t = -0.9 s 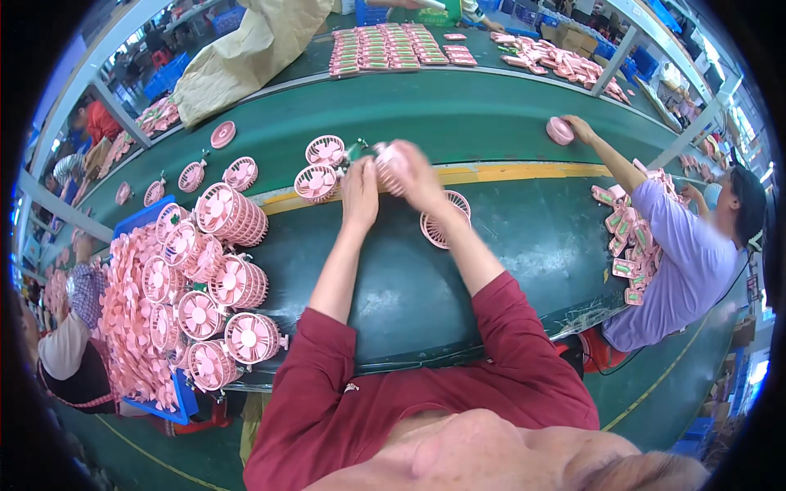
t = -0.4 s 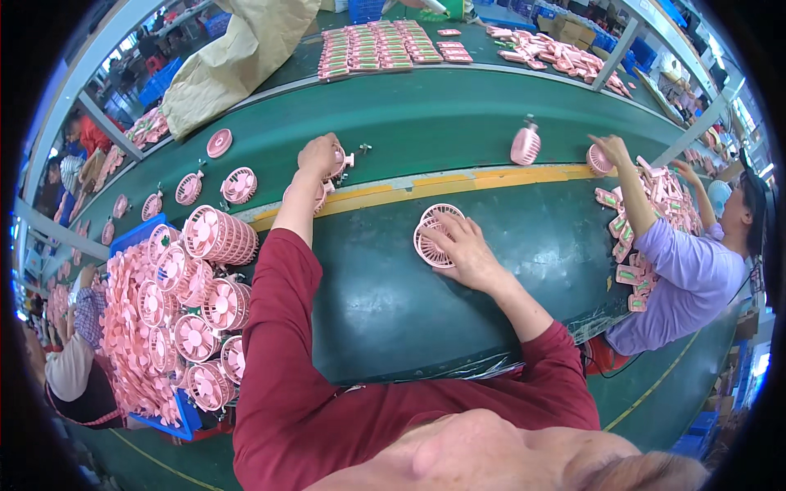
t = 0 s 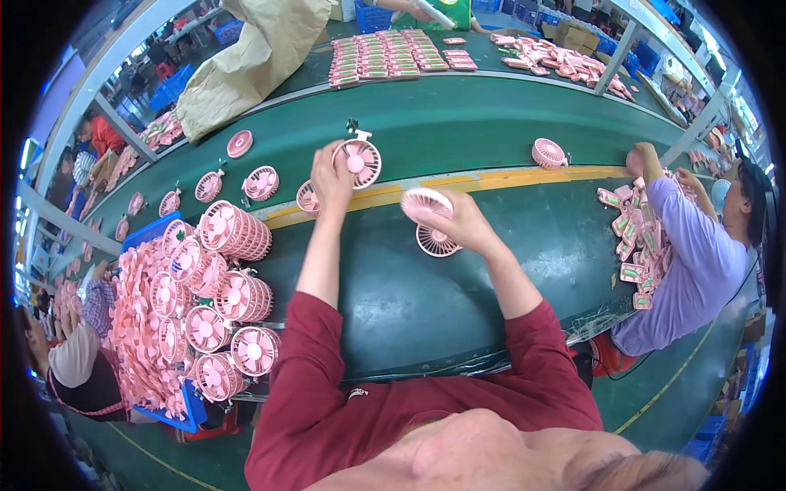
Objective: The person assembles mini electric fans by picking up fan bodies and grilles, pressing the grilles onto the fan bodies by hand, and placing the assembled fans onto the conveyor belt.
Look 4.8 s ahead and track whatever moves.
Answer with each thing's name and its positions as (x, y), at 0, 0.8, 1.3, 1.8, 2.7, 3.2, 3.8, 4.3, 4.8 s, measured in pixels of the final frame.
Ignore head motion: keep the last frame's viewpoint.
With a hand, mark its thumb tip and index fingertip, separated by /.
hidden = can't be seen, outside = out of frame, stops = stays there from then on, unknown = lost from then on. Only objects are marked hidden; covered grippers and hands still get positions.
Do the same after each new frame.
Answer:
pink fan body with blades: (357, 163) (361, 195) (396, 169) (544, 140) stops
pink fan body with blades: (311, 196) (311, 196) (311, 196) (327, 200) (365, 206) (362, 205) (384, 192) (492, 128) (492, 128)
pink fan body with blades: (260, 183) (260, 183) (260, 183) (260, 183) (260, 183) (260, 183) (260, 183) (362, 153) (379, 169)
round pink fan grille: (426, 205) (373, 195) (404, 167) (545, 138) stops
round pink fan grille: (438, 237) (438, 237) (438, 237) (436, 238) (371, 208) (373, 207) (393, 193) (493, 126) (493, 126)
round pink fan grille: hidden (452, 231) (452, 231) (452, 231) (452, 231) (452, 231) (452, 231) (450, 230) (415, 183)
left hand: (337, 152)/(339, 144) (344, 188)/(351, 169) (381, 182)/(362, 157) (325, 182)/(323, 176) (349, 187)/(367, 179) (347, 189)/(359, 177) (371, 176)/(381, 171) (349, 154)/(339, 156) (358, 163)/(365, 158)
right hand: (416, 217)/(417, 201) (360, 210)/(375, 168) (398, 159)/(405, 147) (433, 253)/(423, 223) (365, 222)/(371, 176) (371, 214)/(380, 170) (384, 187)/(387, 168) (443, 260)/(443, 221) (411, 178)/(411, 168)

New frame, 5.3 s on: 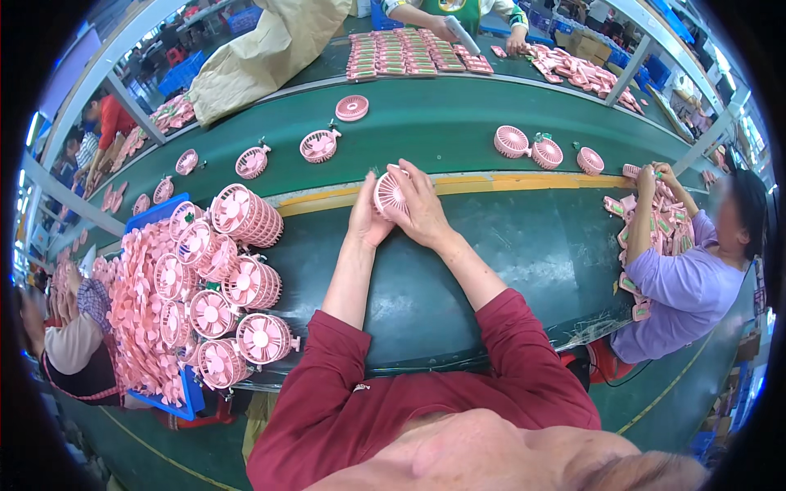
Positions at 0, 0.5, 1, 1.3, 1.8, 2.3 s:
pink fan body with blades: (386, 194) (385, 186) (486, 118) stops
pink fan body with blades: (318, 146) (318, 146) (318, 146) (348, 124) (320, 130) (305, 166)
round pink fan grille: (394, 194) (394, 185) (488, 116) stops
round pink fan grille: (351, 108) (351, 108) (351, 108) (377, 98) (374, 130) (376, 132)
left hand: (365, 173)/(392, 171) (384, 186)/(374, 170) (336, 143)/(315, 130) (339, 144)/(333, 142) (317, 152)/(319, 147) (300, 182)/(319, 162)
right hand: (387, 205)/(390, 169) (398, 181)/(382, 171) (444, 126)/(454, 101) (382, 127)/(377, 101) (385, 151)/(390, 142) (383, 150)/(392, 130)

